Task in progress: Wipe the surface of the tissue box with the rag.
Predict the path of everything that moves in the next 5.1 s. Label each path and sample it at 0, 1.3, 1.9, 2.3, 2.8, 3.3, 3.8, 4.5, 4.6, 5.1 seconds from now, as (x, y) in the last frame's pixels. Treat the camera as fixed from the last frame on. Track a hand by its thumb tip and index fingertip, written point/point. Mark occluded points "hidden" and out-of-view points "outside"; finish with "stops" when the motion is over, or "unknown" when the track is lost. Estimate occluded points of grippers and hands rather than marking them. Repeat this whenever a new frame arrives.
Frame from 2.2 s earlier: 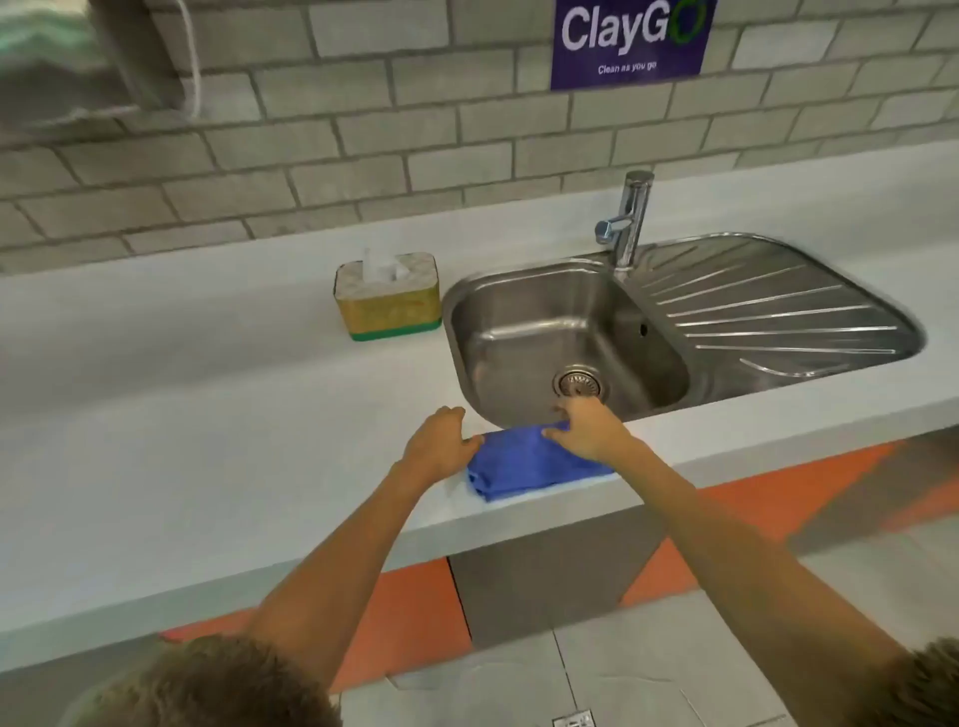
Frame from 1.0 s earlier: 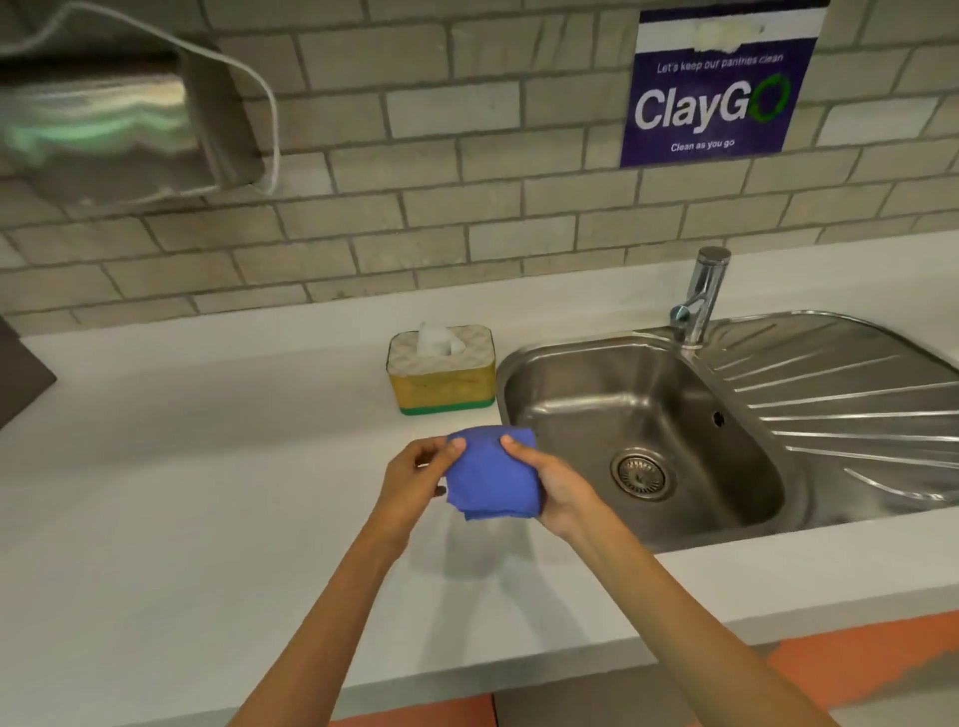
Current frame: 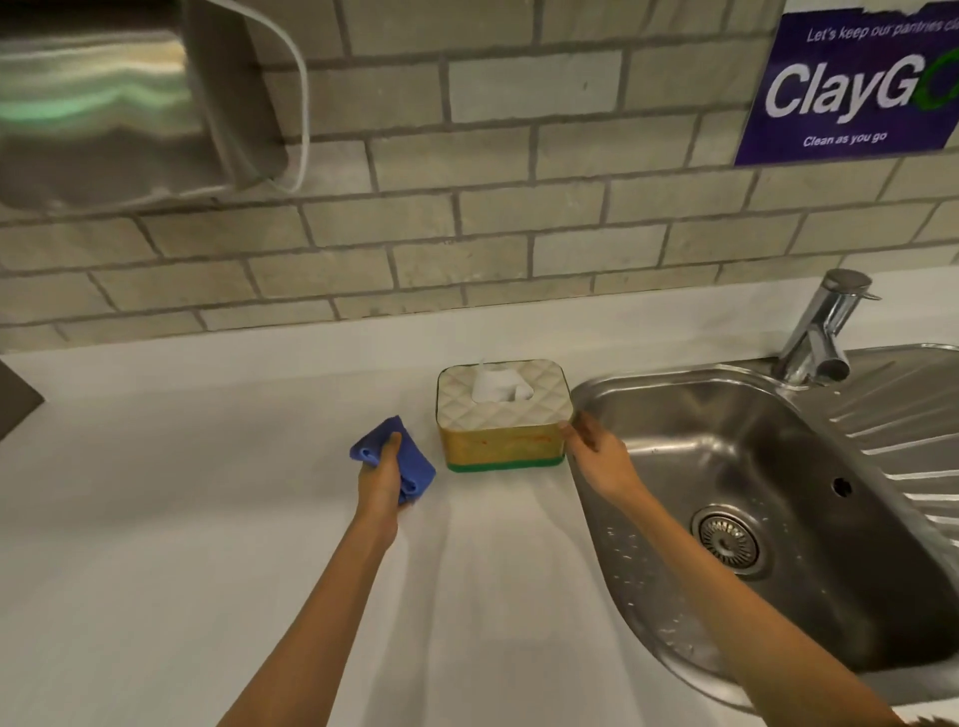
blue rag: (394, 457) (408, 513) (425, 507) (445, 509) (474, 520) (487, 517) (499, 515) (501, 501) (526, 501) (544, 501)
yellow and green tissue box: (503, 417) (513, 531) (523, 525) (526, 526) (519, 530) (508, 523) (509, 521) (513, 510) stops
left hand: (397, 438)/(404, 442) (424, 465)/(417, 498) (459, 500)/(408, 460) (485, 512)/(438, 477) (530, 521)/(490, 475) (538, 528)/(508, 481) (540, 535)/(519, 480) (542, 509)/(513, 467) (571, 507)/(544, 461) (592, 518)/(574, 463)
right hand: (561, 421)/(567, 410) (577, 481)/(590, 469) (573, 471)/(555, 474) (577, 463)/(557, 476) (571, 473)/(558, 491) (566, 474)/(558, 498) (576, 480)/(550, 494) (570, 581)/(574, 459) (576, 577)/(574, 460) (582, 574)/(574, 463)

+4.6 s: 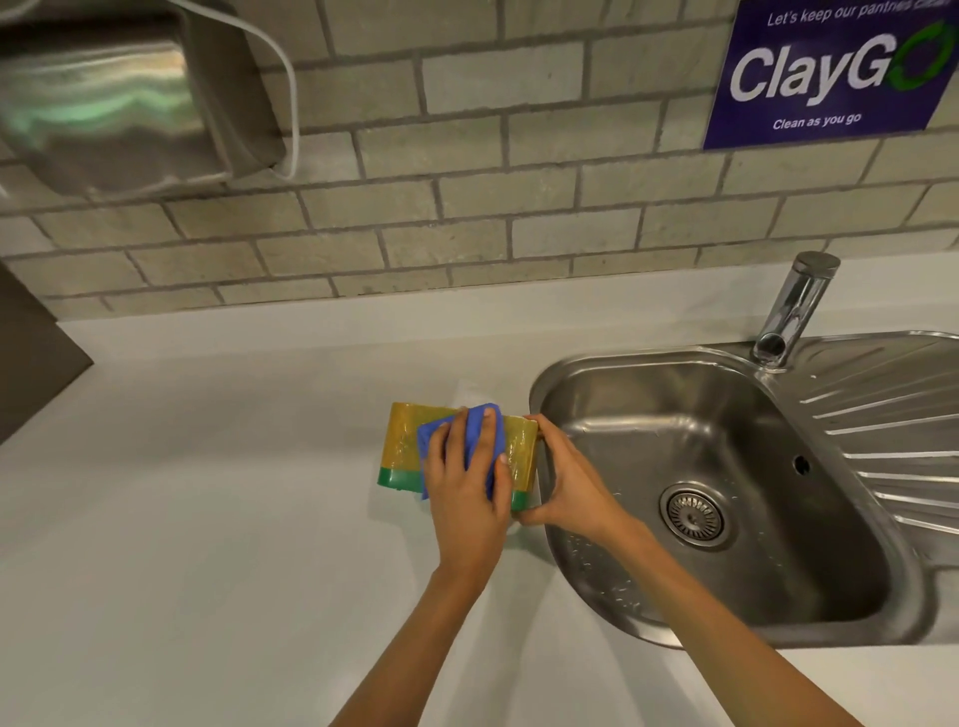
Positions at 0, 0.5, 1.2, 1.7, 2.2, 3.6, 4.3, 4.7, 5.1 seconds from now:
blue rag: (462, 447) (476, 447) (480, 443) (411, 431) (419, 438) (400, 492) (402, 487) (397, 513) (417, 511)
left hand: (498, 452)/(483, 414) (516, 462)/(507, 416) (519, 452)/(509, 412) (429, 434)/(407, 399) (438, 437)/(405, 409) (396, 471)/(391, 456) (422, 461)/(388, 463) (396, 487)/(387, 485) (418, 483)/(393, 469)
right hand: (504, 515)/(515, 417) (510, 513)/(513, 419) (509, 509)/(522, 408) (510, 514)/(522, 414) (488, 521)/(505, 415) (519, 471)/(543, 425) (466, 542)/(481, 492) (559, 470)/(554, 472) (540, 445)/(534, 433)

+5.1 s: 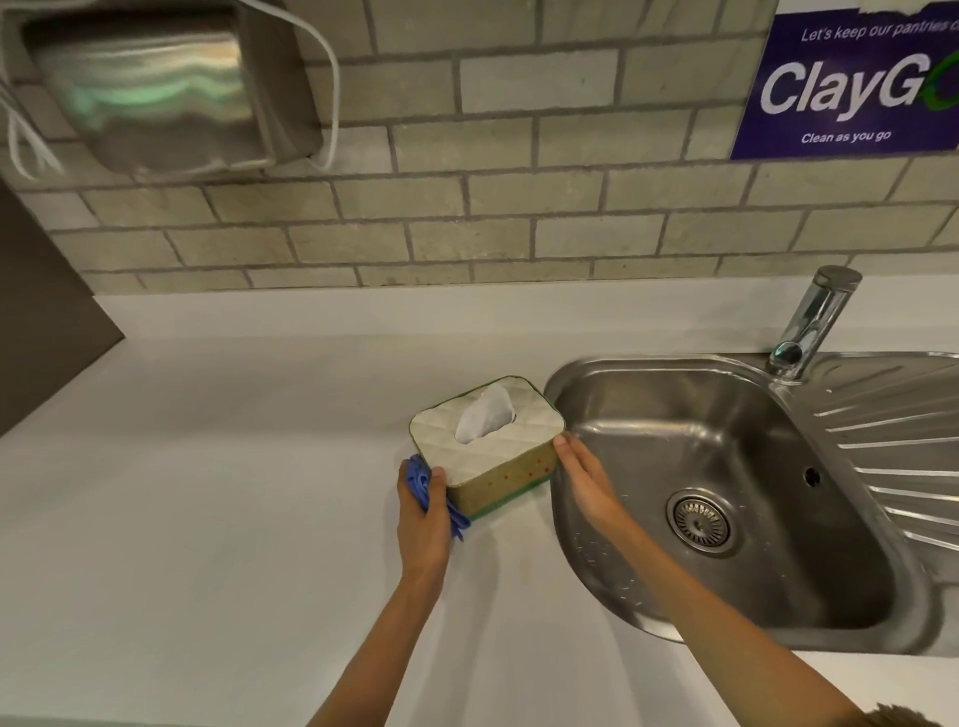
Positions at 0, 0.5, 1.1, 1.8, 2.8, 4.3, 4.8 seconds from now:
blue rag: (432, 493) (399, 469) (412, 438) (425, 434) (464, 451) (508, 488) (450, 459)
yellow and green tissue box: (489, 447) (485, 475) (494, 463) (483, 462) (482, 457) (481, 447) (485, 456)
left hand: (434, 466)/(410, 452) (406, 416)/(407, 443) (427, 425)/(411, 405) (461, 446)/(443, 404) (496, 457)/(489, 421) (542, 520)/(536, 464) (474, 474)/(466, 428)
right hand: (553, 438)/(548, 428) (546, 438)/(561, 417) (538, 418)/(549, 433) (529, 430)/(521, 442) (534, 425)/(516, 444) (535, 429)/(523, 454) (533, 436)/(533, 451)

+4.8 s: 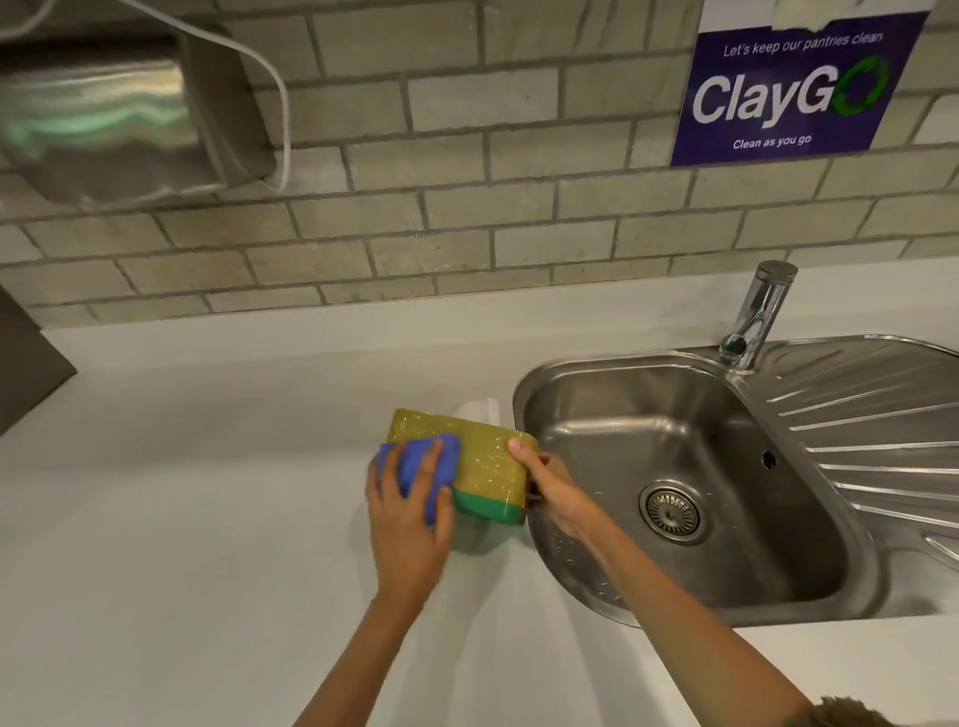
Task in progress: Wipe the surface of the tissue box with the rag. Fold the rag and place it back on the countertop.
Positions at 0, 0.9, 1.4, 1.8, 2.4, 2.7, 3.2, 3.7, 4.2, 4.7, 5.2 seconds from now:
blue rag: (420, 471) (422, 464) (394, 520) (385, 534) (437, 595) (473, 582) (499, 548) (597, 615) (614, 651) (603, 669) (603, 669)
yellow and green tissue box: (458, 465) (443, 467) (446, 475) (432, 471) (443, 460) (443, 460) (443, 460) (443, 460) (443, 460) (443, 460) (446, 451)
left hand: (445, 483)/(434, 438) (481, 474)/(412, 432) (412, 516)/(366, 483) (375, 515)/(363, 499) (398, 554)/(435, 566) (436, 542)/(472, 560) (467, 511)/(484, 531) (536, 617)/(537, 603) (549, 654)/(510, 610) (486, 587)/(479, 575) (427, 481)/(438, 490)
right hand: (501, 441)/(504, 456) (486, 444)/(512, 436) (467, 496)/(496, 468) (443, 534)/(474, 490) (427, 561)/(447, 546) (449, 588)/(462, 548) (501, 567)/(504, 541) (676, 629)/(668, 581) (705, 654)/(706, 588) (620, 557)/(620, 532) (520, 424)/(522, 422)

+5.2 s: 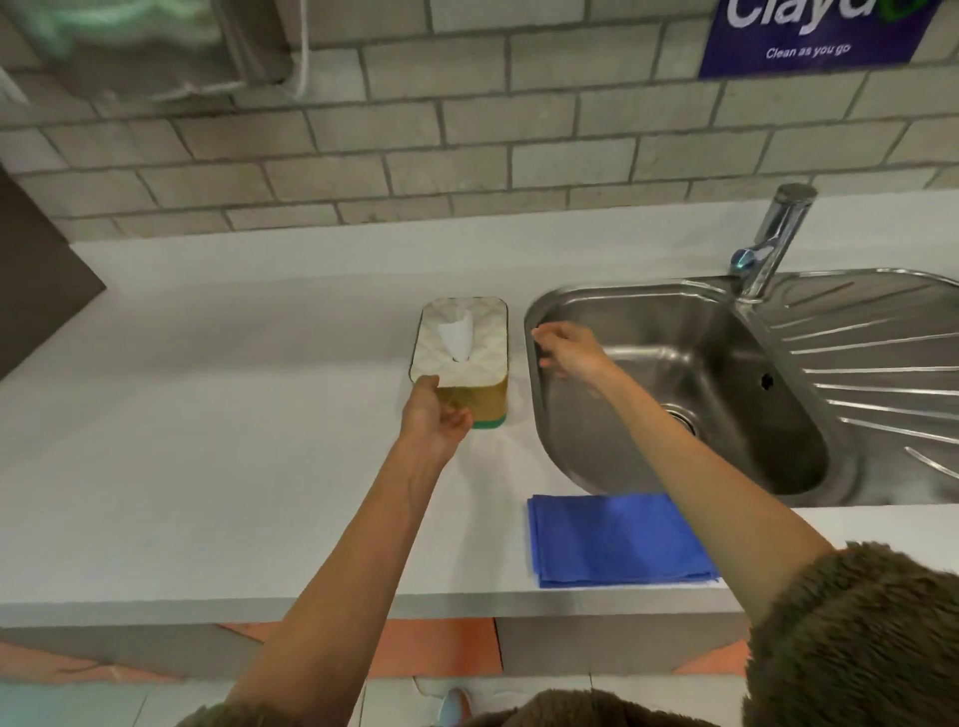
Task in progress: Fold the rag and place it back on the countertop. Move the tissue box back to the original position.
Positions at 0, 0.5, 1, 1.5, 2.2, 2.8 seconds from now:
yellow and green tissue box: (462, 360) (453, 331) (465, 312) (478, 311) stops
left hand: (446, 377)/(456, 384) (388, 307)/(405, 311) (402, 286)/(417, 287) (412, 286)/(426, 297) stops
right hand: (533, 331)/(534, 333) (480, 321)/(514, 307) (484, 307)/(512, 310) (520, 291)/(515, 306) stops

